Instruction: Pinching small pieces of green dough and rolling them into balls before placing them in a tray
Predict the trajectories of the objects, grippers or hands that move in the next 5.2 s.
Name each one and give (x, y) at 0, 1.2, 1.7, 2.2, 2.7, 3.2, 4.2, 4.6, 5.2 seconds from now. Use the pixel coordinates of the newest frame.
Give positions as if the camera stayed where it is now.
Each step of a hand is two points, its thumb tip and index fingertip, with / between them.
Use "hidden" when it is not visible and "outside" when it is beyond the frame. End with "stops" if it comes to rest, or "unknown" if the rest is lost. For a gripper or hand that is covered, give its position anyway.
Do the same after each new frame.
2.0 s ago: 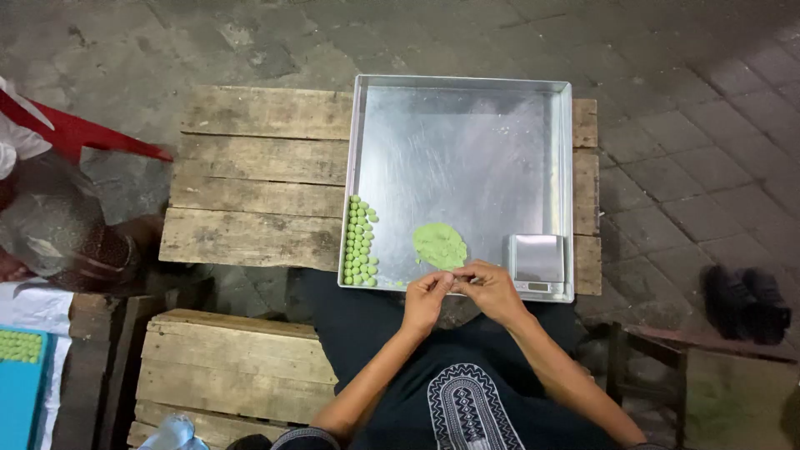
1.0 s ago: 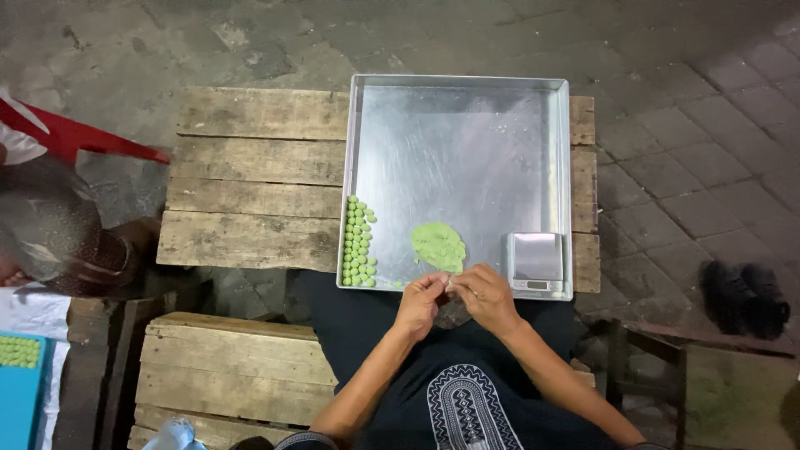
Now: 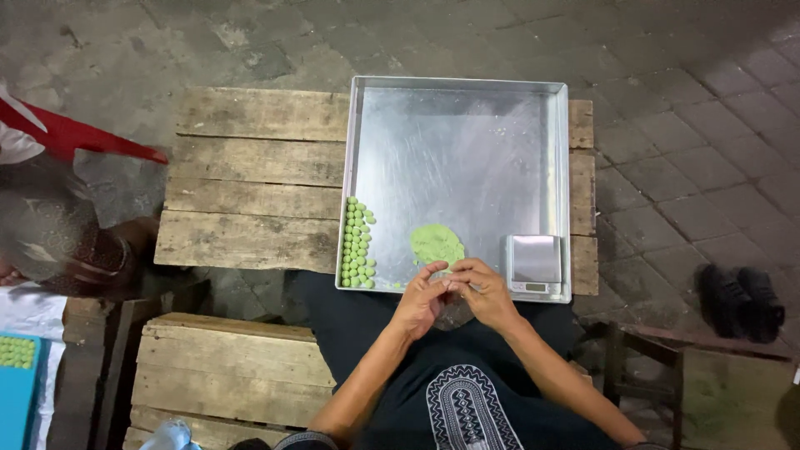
left hand: (450, 280)/(446, 264) (450, 261)/(450, 232) (482, 295)/(487, 235) (479, 279)/(477, 221) (471, 286)/(469, 234) (460, 283)/(456, 228) (499, 329)/(496, 251) (495, 336)/(502, 244) (472, 290)/(470, 226)
right hand: (449, 282)/(445, 278) (482, 242)/(480, 210) (506, 239)/(495, 214) (477, 262)/(465, 251) (501, 267)/(456, 246) (479, 257)/(472, 227) (516, 236)/(483, 225) (505, 263)/(466, 246) (494, 270)/(459, 250)

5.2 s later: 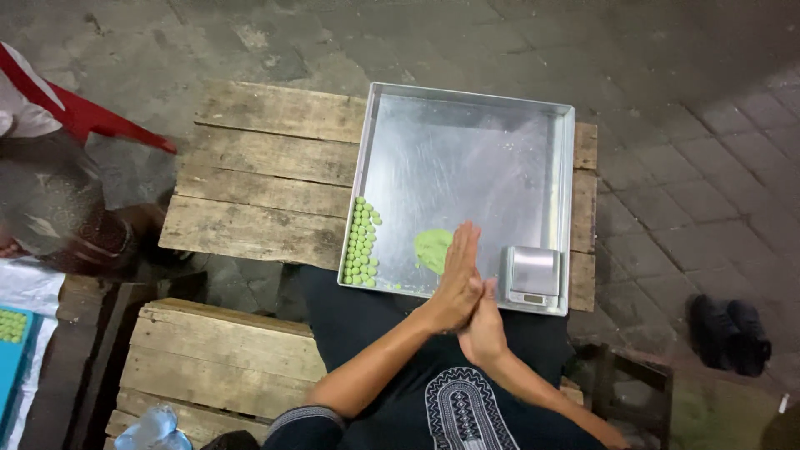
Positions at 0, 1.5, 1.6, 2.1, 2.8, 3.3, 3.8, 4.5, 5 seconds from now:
small green dough piece: hidden hidden hidden hidden hidden hidden hidden (464, 286) (526, 280)
left hand: (476, 290)/(477, 231) (473, 279)/(475, 227) (466, 279)/(466, 234) (485, 299)/(486, 257) (470, 305)/(468, 272) (449, 290)/(449, 267) (445, 269)/(443, 252) stops
right hand: (496, 275)/(463, 254) (496, 259)/(477, 238) (495, 277)/(465, 253) (485, 257)/(440, 254) (420, 239)/(404, 248) (404, 256)/(399, 246) (455, 282)/(458, 263) (458, 289)/(464, 287) (528, 279)/(531, 274)

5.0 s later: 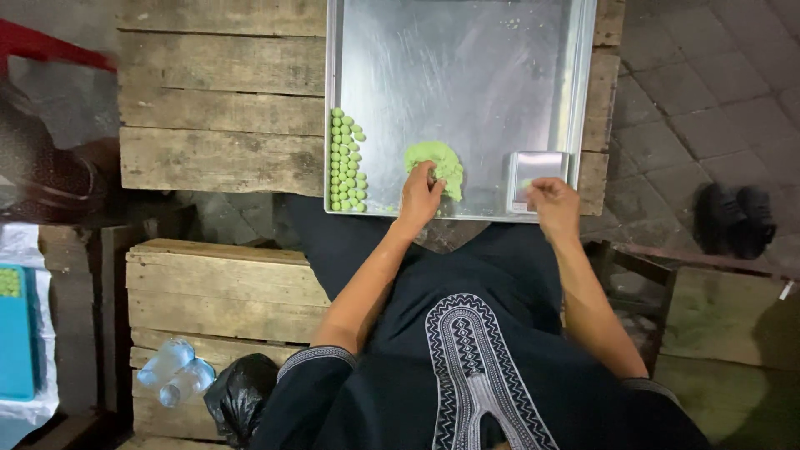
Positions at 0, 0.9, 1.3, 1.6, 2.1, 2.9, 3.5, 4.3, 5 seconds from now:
small green dough piece: (529, 189) (545, 180) (534, 191) (469, 190) (464, 213) (456, 203) (443, 207) (440, 205) (449, 212)
left hand: (443, 180)/(434, 165) (440, 180)/(433, 167) (466, 193)/(462, 179) (471, 197)/(474, 193) (463, 213)/(458, 221) (452, 203)/(458, 211) (443, 198)/(453, 205) (434, 197)/(460, 208) (449, 212)/(448, 201)
right hand: (530, 187)/(534, 181) (543, 186)/(551, 180) (523, 189)/(524, 188) (475, 196)/(476, 195) (459, 222)/(458, 205) (455, 210)/(459, 207) (451, 216)/(445, 203) (451, 213)/(446, 206) (451, 220)/(447, 201)

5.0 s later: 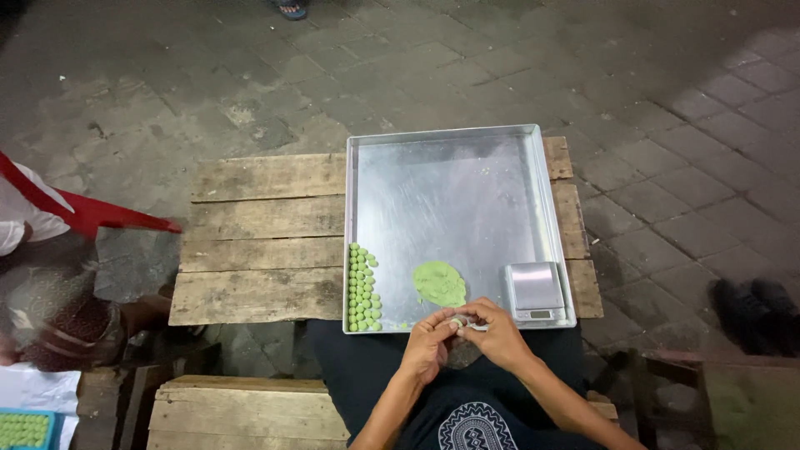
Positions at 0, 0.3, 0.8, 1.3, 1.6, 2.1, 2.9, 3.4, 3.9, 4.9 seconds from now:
right hand: (458, 330)/(453, 313) (462, 325)/(455, 322) (452, 325)/(443, 315) (458, 318)/(456, 310) (455, 327)/(451, 317) (452, 328)/(451, 314) (454, 322)/(448, 313) (458, 328)/(455, 322) (456, 314)/(456, 313) (458, 324)/(451, 315)

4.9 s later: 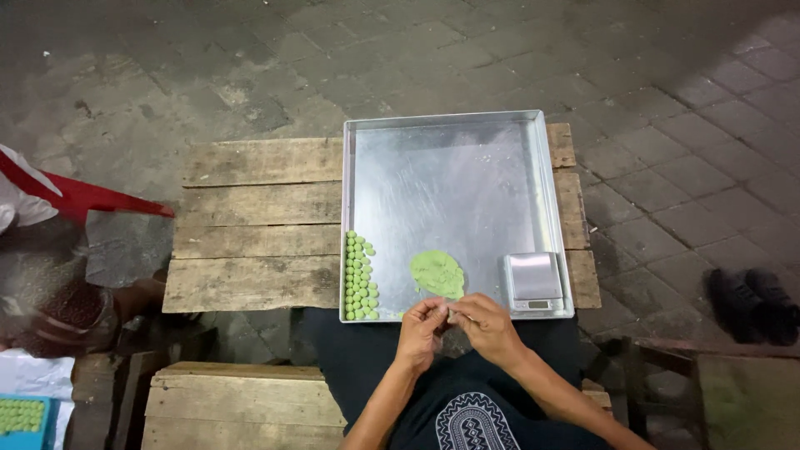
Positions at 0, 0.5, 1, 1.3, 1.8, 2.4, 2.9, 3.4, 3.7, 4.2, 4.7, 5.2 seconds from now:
left hand: (444, 307)/(444, 303) (446, 306)/(451, 309) (447, 304)/(451, 307) (449, 303)/(450, 296) (449, 300)/(451, 297) (454, 300)/(462, 304) (452, 305)/(463, 303) (456, 299)/(472, 309) (457, 310)/(469, 313) (450, 302)/(463, 314) (453, 299)/(464, 312) (461, 305)/(469, 312)

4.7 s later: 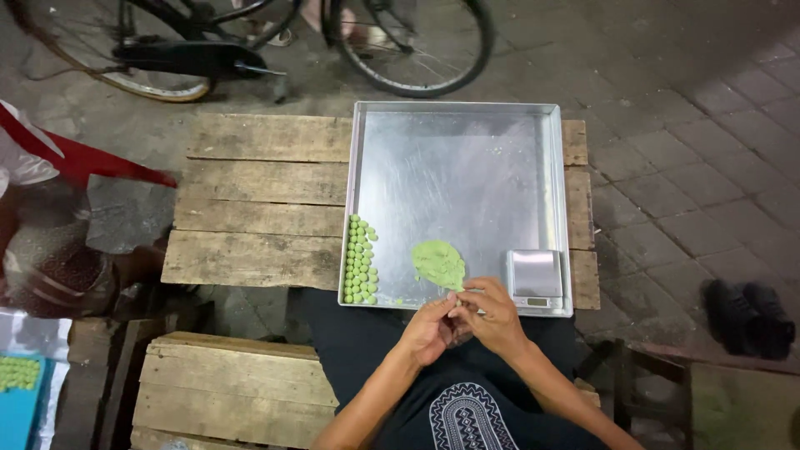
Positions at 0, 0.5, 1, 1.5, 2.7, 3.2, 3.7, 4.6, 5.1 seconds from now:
left hand: (456, 291)/(465, 305) (463, 298)/(470, 305) (450, 278)/(453, 247) (469, 279)/(449, 235) (477, 318)/(475, 250) (502, 353)/(501, 279) (488, 313)/(483, 252) (485, 310)/(476, 259) (513, 352)/(497, 281)
right hand: (453, 305)/(457, 295) (454, 304)/(453, 298) (452, 281)/(455, 234) (490, 305)/(466, 271) (515, 288)/(482, 255) (515, 263)/(492, 234) (505, 281)/(470, 258) (498, 279)/(454, 269) (513, 271)/(477, 259)

